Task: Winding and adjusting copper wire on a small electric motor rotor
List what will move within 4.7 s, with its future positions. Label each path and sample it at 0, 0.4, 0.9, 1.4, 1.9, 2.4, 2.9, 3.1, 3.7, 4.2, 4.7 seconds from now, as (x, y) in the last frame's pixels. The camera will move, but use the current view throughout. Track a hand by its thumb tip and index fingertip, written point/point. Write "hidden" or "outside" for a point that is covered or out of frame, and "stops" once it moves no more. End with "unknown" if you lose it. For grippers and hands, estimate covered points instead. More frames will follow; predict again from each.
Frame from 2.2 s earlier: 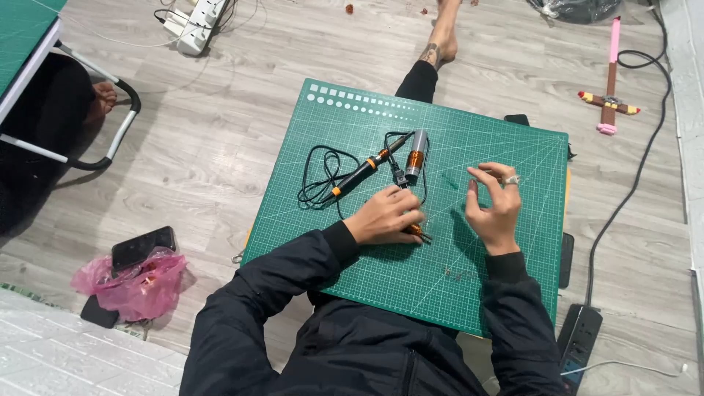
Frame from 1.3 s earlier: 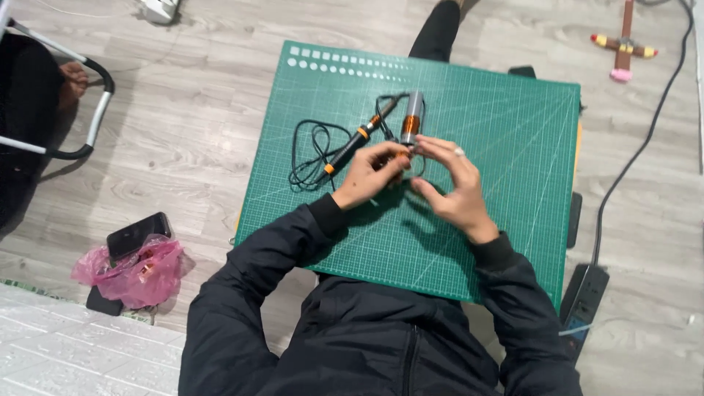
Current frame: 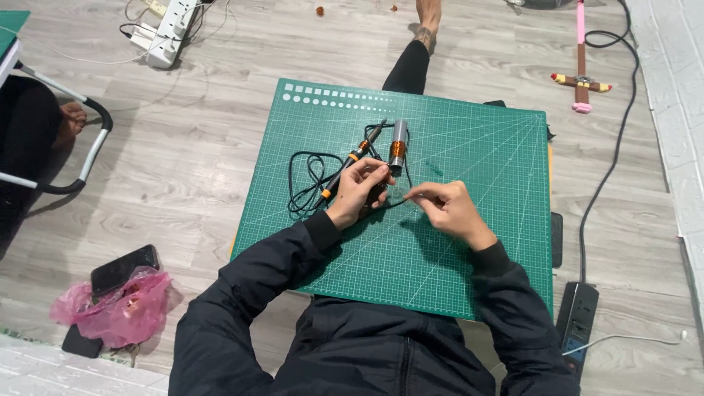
small motor rotor with copper windings: (381, 183) (386, 187) (390, 182) (400, 204) (399, 209) (409, 225) (406, 209) (395, 187) (405, 204) (410, 214) (389, 179)
thin loose copper wire: (405, 197) (411, 197) (402, 191) (423, 176) (416, 184) (421, 176) (423, 185) (421, 189) (419, 190) (418, 189) (412, 192)
left hand: (384, 167)/(388, 167) (393, 177)/(396, 172) (401, 185)/(397, 174) (409, 207)/(412, 196) (411, 214)/(409, 203) (416, 233)/(418, 221) (417, 215)/(415, 200) (402, 192)/(399, 180) (411, 211)/(411, 198) (414, 219)/(415, 200) (397, 183)/(391, 172)
right hand: (416, 197)/(407, 198) (422, 201)/(418, 200) (403, 202)/(401, 190) (433, 180)/(423, 176) (426, 191)/(415, 185) (431, 177)/(422, 177) (428, 181)/(428, 184) (422, 186)/(423, 189) (425, 189)/(423, 190) (425, 181)/(425, 184) (415, 190)/(414, 192)

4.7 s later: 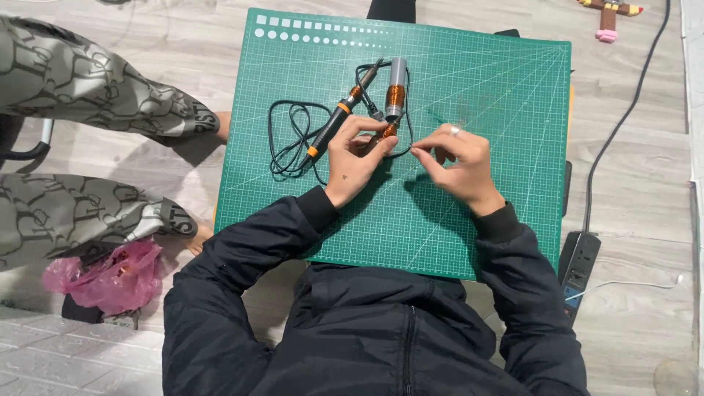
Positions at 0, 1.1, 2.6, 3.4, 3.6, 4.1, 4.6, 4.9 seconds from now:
small motor rotor with copper windings: (385, 133) (370, 126) (376, 136) (368, 140) (369, 140) (374, 146) (371, 147) (367, 140)
left hand: (394, 137)/(387, 125) (380, 125)/(379, 115) (384, 133)/(382, 125) (396, 145)/(378, 130) (398, 148)/(380, 132) (401, 153)/(388, 139) (402, 156)/(386, 142) (397, 146)/(380, 134)
right hand: (416, 145)/(415, 149) (410, 163)/(414, 149) (424, 135)/(422, 128) (404, 160)/(404, 142) (405, 161)/(406, 156) (405, 152)/(408, 152) (413, 145)/(407, 143) (419, 138)/(416, 137)

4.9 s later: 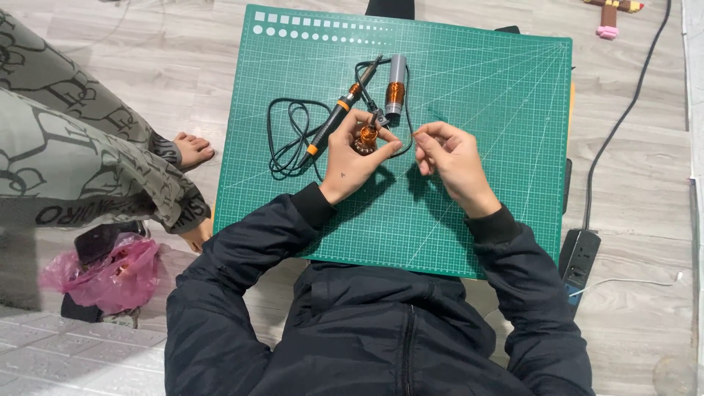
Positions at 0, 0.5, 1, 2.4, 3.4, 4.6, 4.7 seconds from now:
small motor rotor with copper windings: (366, 136) (341, 120) (319, 103) (405, 171) (397, 142) stops
thin loose copper wire: (412, 135) (396, 167) (420, 136) (414, 140) (411, 148) stops
left hand: (397, 142)/(380, 129) (374, 116)/(353, 109) (354, 98)/(331, 90) (411, 180)/(420, 164) (402, 153)/(397, 135) (402, 149)/(397, 134) (402, 146)/(396, 130)
right hand: (419, 134)/(416, 133) (406, 170)/(396, 168) (438, 141)/(420, 137) (418, 143)/(418, 136) (422, 154)/(412, 152) (416, 143)/(419, 149) (418, 144)/(416, 150)

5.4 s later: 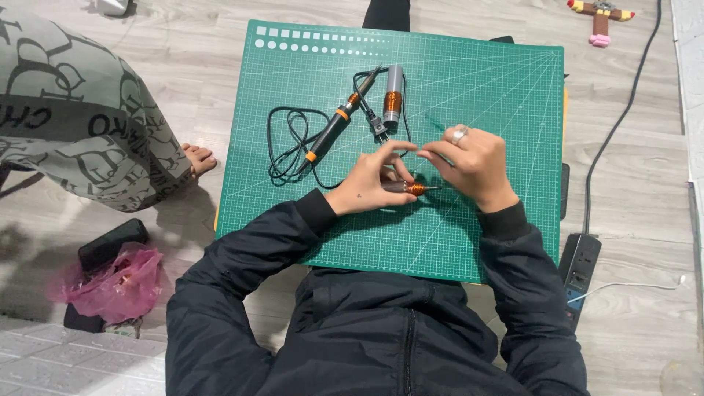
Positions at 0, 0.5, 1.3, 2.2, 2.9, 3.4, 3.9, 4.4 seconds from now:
small motor rotor with copper windings: (411, 189) (391, 146) (411, 186) (408, 173) (396, 153) (374, 128) (369, 124) (350, 108)
thin loose copper wire: (419, 152) (411, 161) (418, 158) (428, 151) (426, 148) (414, 156) (402, 185) (383, 182)
left hand: (411, 200)/(416, 147) (395, 154)/(387, 144) (410, 195)/(411, 160) (407, 178)/(409, 164) (398, 158)/(399, 150) (376, 131)/(378, 125) (374, 127)/(376, 121) (353, 113)/(358, 111)
right hand: (424, 144)/(430, 149) (417, 155)/(416, 159) (422, 149)/(425, 154) (425, 145)/(429, 126) (421, 158)/(424, 143) (421, 172)/(415, 156) (420, 195)/(405, 187) (400, 182)/(382, 178)

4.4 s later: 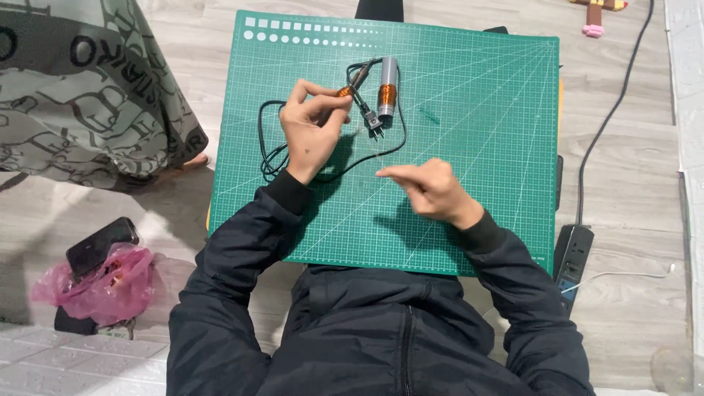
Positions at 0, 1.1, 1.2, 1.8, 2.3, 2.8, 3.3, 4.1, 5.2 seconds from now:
small motor rotor with copper windings: (342, 95) (342, 93) (367, 119) (383, 131) (393, 154) (400, 171) (395, 143) stops
thin loose copper wire: (377, 172) (441, 101) (416, 126) (395, 141) (406, 148) (399, 146) (404, 144) stops
left hand: (345, 100)/(350, 98) (343, 98)/(348, 99) (369, 125)/(378, 123) (384, 134)/(391, 130) (394, 162)/(399, 144) (403, 179)/(406, 153) (398, 151)/(393, 139) (397, 149)/(398, 128) (398, 146)/(397, 135)
right hand: (395, 172)/(376, 168) (459, 146)/(438, 106) (439, 147)/(414, 129) (408, 151)/(391, 138) (405, 148)/(398, 146) (409, 143)/(413, 150) (413, 146)/(408, 148) (408, 149)/(403, 139) (410, 151)/(407, 130)

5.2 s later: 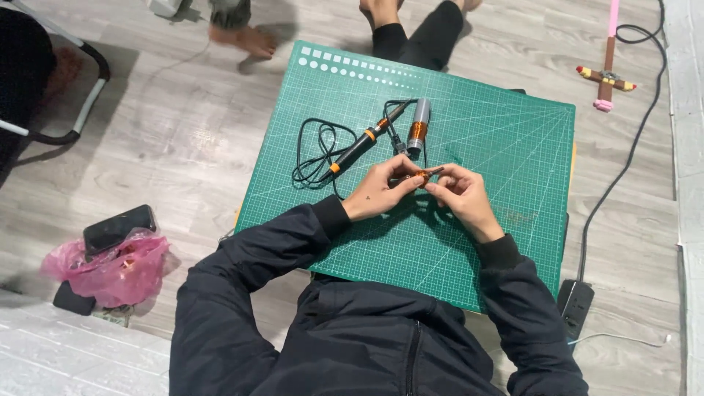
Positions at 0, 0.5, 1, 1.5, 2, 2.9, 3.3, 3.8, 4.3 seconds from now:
small motor rotor with copper windings: (419, 176) (418, 178) (426, 172) (417, 176) (425, 201) (418, 169) (422, 185) (423, 197) (420, 173)
left hand: (420, 180)/(420, 171) (422, 190)/(419, 170) (425, 190)/(432, 159) (419, 182)/(419, 170) (424, 207)/(431, 182) (420, 173)/(417, 165) (425, 189)/(423, 179) (426, 205)/(431, 180) (423, 180)/(423, 168)
right hand: (428, 187)/(429, 169) (425, 186)/(425, 169) (431, 175)/(433, 166) (427, 182)/(427, 179) (435, 180)/(440, 183) (439, 184)/(428, 184) (437, 188)/(430, 183) (440, 174)/(443, 179) (441, 182)/(433, 182)

